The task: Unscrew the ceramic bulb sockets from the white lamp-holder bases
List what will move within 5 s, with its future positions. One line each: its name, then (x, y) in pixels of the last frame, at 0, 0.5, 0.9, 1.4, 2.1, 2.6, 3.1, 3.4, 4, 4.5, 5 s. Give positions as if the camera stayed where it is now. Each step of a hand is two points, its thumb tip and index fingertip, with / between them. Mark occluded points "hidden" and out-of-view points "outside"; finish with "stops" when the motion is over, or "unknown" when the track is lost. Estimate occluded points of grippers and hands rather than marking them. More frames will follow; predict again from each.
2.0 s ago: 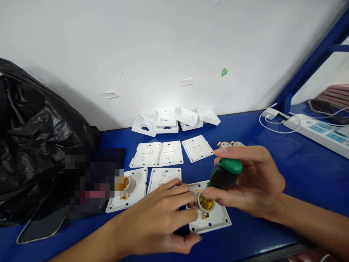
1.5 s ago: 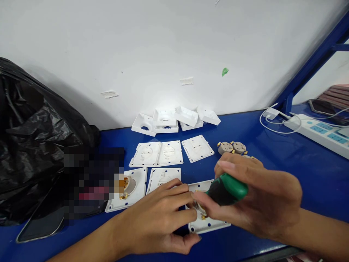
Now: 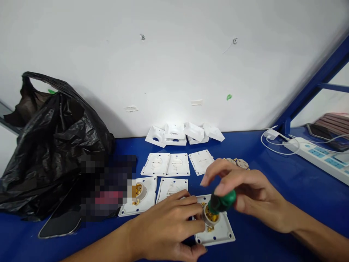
green and black screwdriver: (221, 202) (216, 194) (221, 191) (223, 197) (221, 200) (219, 192) (223, 192) (223, 191) (218, 185) (220, 184) (225, 183)
left hand: (207, 251)/(196, 238) (206, 254)/(196, 238) (206, 252)/(199, 235) (205, 249)/(197, 237) (206, 246)/(200, 236) (206, 247)/(199, 236) (205, 246)/(204, 232) (207, 239)/(217, 235) (205, 246)/(207, 225) (206, 245)/(204, 227) (206, 246)/(203, 228)
right hand: (235, 221)/(219, 201) (227, 196)/(208, 185) (224, 207)/(218, 187) (231, 203)/(222, 180) (227, 219)/(223, 185) (221, 201)/(218, 176) (227, 210)/(228, 190) (232, 201)/(228, 184) (215, 194)/(216, 168) (214, 191)/(217, 167) (215, 191)/(218, 166)

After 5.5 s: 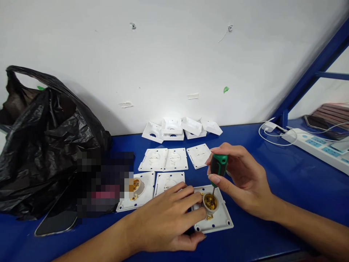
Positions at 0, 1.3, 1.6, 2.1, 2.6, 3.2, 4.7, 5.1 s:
green and black screwdriver: (218, 172) (219, 172) (219, 173) (219, 177) (220, 182) (220, 191) (220, 196) (219, 197)
left hand: (205, 236)/(200, 219) (204, 231)/(216, 216) (204, 231)/(216, 216) (205, 230)/(215, 217) (204, 230)/(212, 218) (205, 230)/(214, 216) (206, 229)/(211, 218) (206, 229)/(212, 219)
right hand: (210, 178)/(211, 153) (211, 178)/(213, 154) (211, 179)/(212, 156) (212, 186)/(209, 165) (215, 197)/(211, 173) (216, 204)/(210, 184) (217, 211)/(208, 205) (218, 211)/(206, 206)

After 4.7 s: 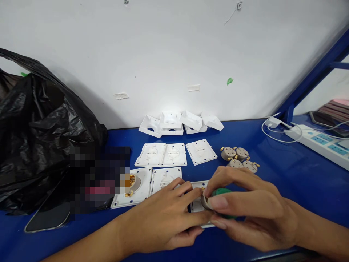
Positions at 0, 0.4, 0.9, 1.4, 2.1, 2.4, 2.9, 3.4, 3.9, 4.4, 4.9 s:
green and black screwdriver: (221, 199) (221, 200) (221, 200) (221, 204) (222, 211) (222, 211) (221, 216) (220, 223) (219, 228) (217, 233) (215, 235)
left hand: (204, 229)/(209, 217) (204, 229)/(210, 218) (204, 226)/(209, 216) (206, 227)/(207, 218) (204, 229)/(208, 218) (205, 228)/(207, 219) (204, 230)/(207, 219) (204, 228)/(206, 219) (206, 228)/(202, 220) (204, 225)/(203, 219) (204, 226)/(205, 217)
right hand: (218, 215)/(207, 210) (218, 215)/(206, 210) (220, 215)/(207, 213) (222, 217)/(211, 226) (222, 220)/(211, 225) (210, 223)/(203, 220) (213, 220)/(209, 216) (208, 222)/(207, 214) (203, 234)/(205, 223) (204, 230)/(213, 229) (203, 236)/(210, 230)

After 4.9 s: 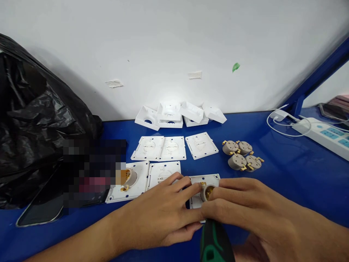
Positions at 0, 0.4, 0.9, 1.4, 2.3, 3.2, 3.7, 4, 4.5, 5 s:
green and black screwdriver: (215, 239) (214, 240) (214, 240) (214, 240) (212, 241) (212, 242) (229, 205) (241, 178) (247, 182) (251, 178)
left hand: (202, 223)/(203, 214) (201, 220)/(203, 214) (204, 223)/(203, 215) (202, 223)/(203, 214) (204, 221)/(205, 210) (202, 222)/(203, 214) (202, 222)/(210, 212) stops
right hand: (201, 240)/(208, 233) (201, 244)/(208, 234) (203, 244)/(208, 234) (202, 243)/(209, 234) (203, 239)/(206, 233) (200, 245)/(205, 241) unknown

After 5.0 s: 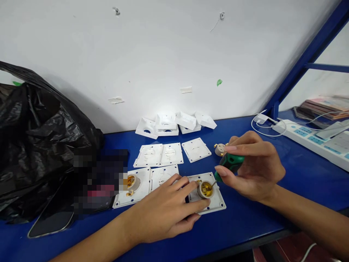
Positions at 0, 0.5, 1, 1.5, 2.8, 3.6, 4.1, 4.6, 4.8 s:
green and black screwdriver: (227, 167) (225, 168) (229, 161) (230, 158) hidden hidden (209, 157) stops
right hand: (213, 166)/(227, 150) (211, 172)/(226, 158) (214, 168)/(229, 150) (217, 166)/(226, 153) unknown

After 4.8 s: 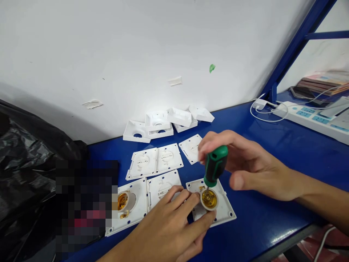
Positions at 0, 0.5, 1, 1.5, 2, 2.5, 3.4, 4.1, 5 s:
green and black screwdriver: (215, 167) (216, 182) (217, 171) (221, 172) (228, 168) (227, 165) (229, 162) (238, 135) (247, 104)
ceramic bulb socket with brass insert: (209, 199) (209, 200) (209, 197) (208, 197) (209, 195) (209, 195) (209, 192) (208, 191) (223, 158)
left hand: (203, 223)/(215, 212) (200, 223)/(216, 210) (198, 220)/(216, 211) (198, 218)/(216, 207) (200, 220)/(217, 207) (196, 218)/(218, 207) (193, 216)/(220, 203) (192, 215)/(217, 202) (213, 175)/(218, 168)
right hand: (227, 182)/(204, 153) (210, 226)/(177, 173) (218, 190)/(209, 160) (216, 195)/(205, 162) (216, 184)/(209, 159) (216, 179)/(211, 151) (230, 179)/(216, 155) (242, 117)/(233, 100) (250, 86)/(247, 75)

